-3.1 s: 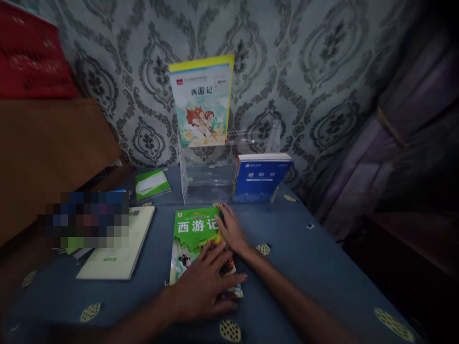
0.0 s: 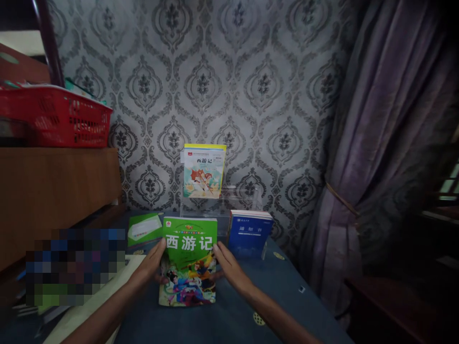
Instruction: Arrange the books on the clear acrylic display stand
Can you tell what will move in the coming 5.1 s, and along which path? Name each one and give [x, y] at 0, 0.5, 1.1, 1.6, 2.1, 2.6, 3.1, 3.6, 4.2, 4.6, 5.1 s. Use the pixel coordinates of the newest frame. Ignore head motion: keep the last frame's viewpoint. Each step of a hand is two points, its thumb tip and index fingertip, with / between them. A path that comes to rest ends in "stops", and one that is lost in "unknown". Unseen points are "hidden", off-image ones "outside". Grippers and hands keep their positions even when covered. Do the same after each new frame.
green Journey to the West book: [189, 261] [189, 263] [198, 203] [203, 171] [204, 176] [205, 177] [205, 190] stops
left hand: [167, 238]/[168, 238] [163, 243]/[168, 246] [176, 189]/[183, 196] [181, 161]/[189, 170] [183, 165]/[191, 175] [185, 165]/[193, 174] [187, 177]/[189, 186] [186, 179]/[186, 183] [187, 183]/[184, 181] [187, 189]/[185, 183] [189, 199]/[185, 182]
right hand: [211, 244]/[207, 242] [210, 251]/[207, 248] [218, 198]/[216, 201] [219, 167]/[218, 168] [218, 171]/[217, 169] [220, 171]/[218, 170] [217, 181]/[215, 184] [219, 185]/[219, 191] [219, 191]/[221, 194] [217, 193]/[219, 195] [217, 198]/[219, 196]

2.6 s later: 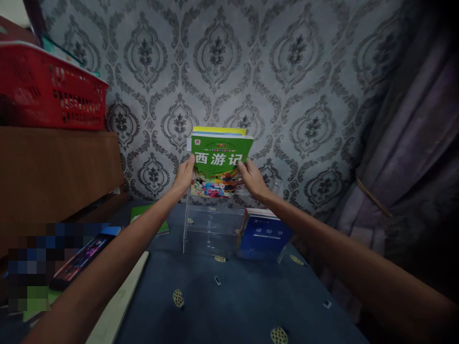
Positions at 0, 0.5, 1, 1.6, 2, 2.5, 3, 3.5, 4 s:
green Journey to the West book: [217, 168] [216, 183] stops
left hand: [194, 153]/[202, 165] [194, 168]/[197, 178] [194, 170]/[193, 174] [195, 175]/[191, 172] [195, 181]/[192, 174] [196, 193]/[192, 174] [193, 201]/[183, 183] [164, 236]/[158, 225] [158, 236]/[154, 227]
right hand: [237, 161]/[233, 160] [231, 174]/[228, 176] [233, 178]/[232, 185] [232, 185]/[234, 188] [230, 187]/[232, 190] [229, 193]/[231, 190] [231, 198]/[236, 193] [210, 238]/[206, 230] [191, 291]/[184, 280]

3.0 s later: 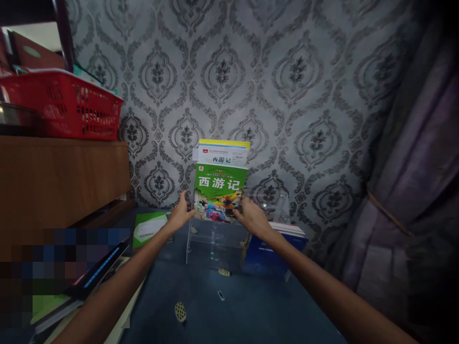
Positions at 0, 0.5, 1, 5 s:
green hidden-picture puzzle book: [151, 228] [151, 228] [150, 229] [191, 317]
left hand: [196, 210]/[187, 192] [166, 245]/[160, 234] [161, 244]/[156, 235] [182, 179]/[188, 174]
right hand: [235, 209]/[239, 204] [213, 250]/[209, 241] [192, 305]/[185, 293] [212, 307]/[208, 286]

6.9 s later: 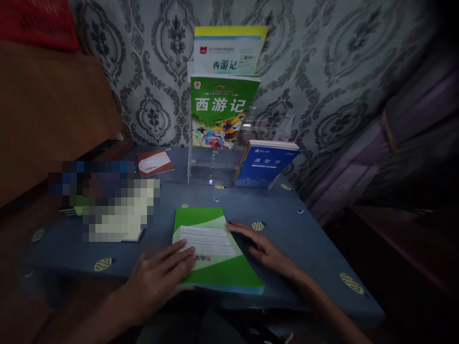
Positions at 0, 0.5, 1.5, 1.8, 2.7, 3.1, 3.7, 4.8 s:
green hidden-picture puzzle book: [209, 244] [203, 214] [209, 230] [208, 229] [209, 227] [207, 230] [209, 228] [209, 197]
left hand: [184, 280]/[200, 260] [179, 176]/[174, 174] [190, 217]/[189, 206] [192, 216]/[195, 206] [229, 267]/[238, 260] [209, 230]/[213, 217] [187, 200]/[185, 190] [185, 168]/[197, 174]
right hand: [241, 243]/[226, 227] [228, 232]/[220, 225] [199, 205]/[199, 194] [216, 201]/[212, 191] [224, 212]/[219, 200] [227, 237]/[221, 222] [214, 220]/[215, 207] [227, 188]/[216, 190]

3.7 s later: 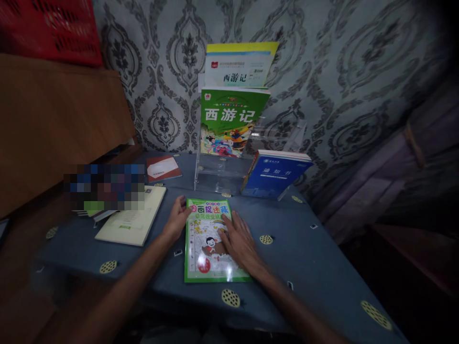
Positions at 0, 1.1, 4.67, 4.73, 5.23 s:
green hidden-picture puzzle book: [214, 238] [215, 206] [219, 198] [223, 190] [243, 100]
left hand: [193, 208]/[191, 197] [192, 175]/[204, 182] unknown
right hand: [220, 230]/[221, 216] [234, 198]/[223, 199] [235, 206]/[236, 207] [238, 198]/[240, 202] [255, 112]/[261, 109]

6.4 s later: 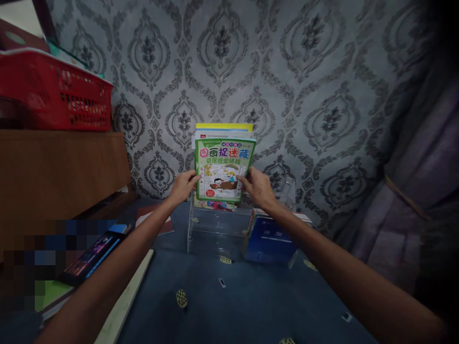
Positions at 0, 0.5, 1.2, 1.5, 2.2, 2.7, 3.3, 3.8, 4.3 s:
green hidden-picture puzzle book: [222, 171] [217, 181] stops
left hand: [199, 176]/[194, 183] [194, 184]/[190, 191] [195, 181]/[195, 183] [195, 180]/[196, 182] [194, 181]/[193, 182] [194, 181]/[193, 183] [194, 181]/[193, 182] [194, 181]/[192, 183] [182, 189]/[184, 188]
right hand: [238, 177]/[240, 178] [233, 186]/[238, 188] [236, 185]/[238, 183] [236, 186]/[238, 184] [235, 186]/[238, 185] [235, 186]/[236, 183] [234, 186]/[236, 183] [235, 188]/[236, 186] [238, 194]/[236, 193]

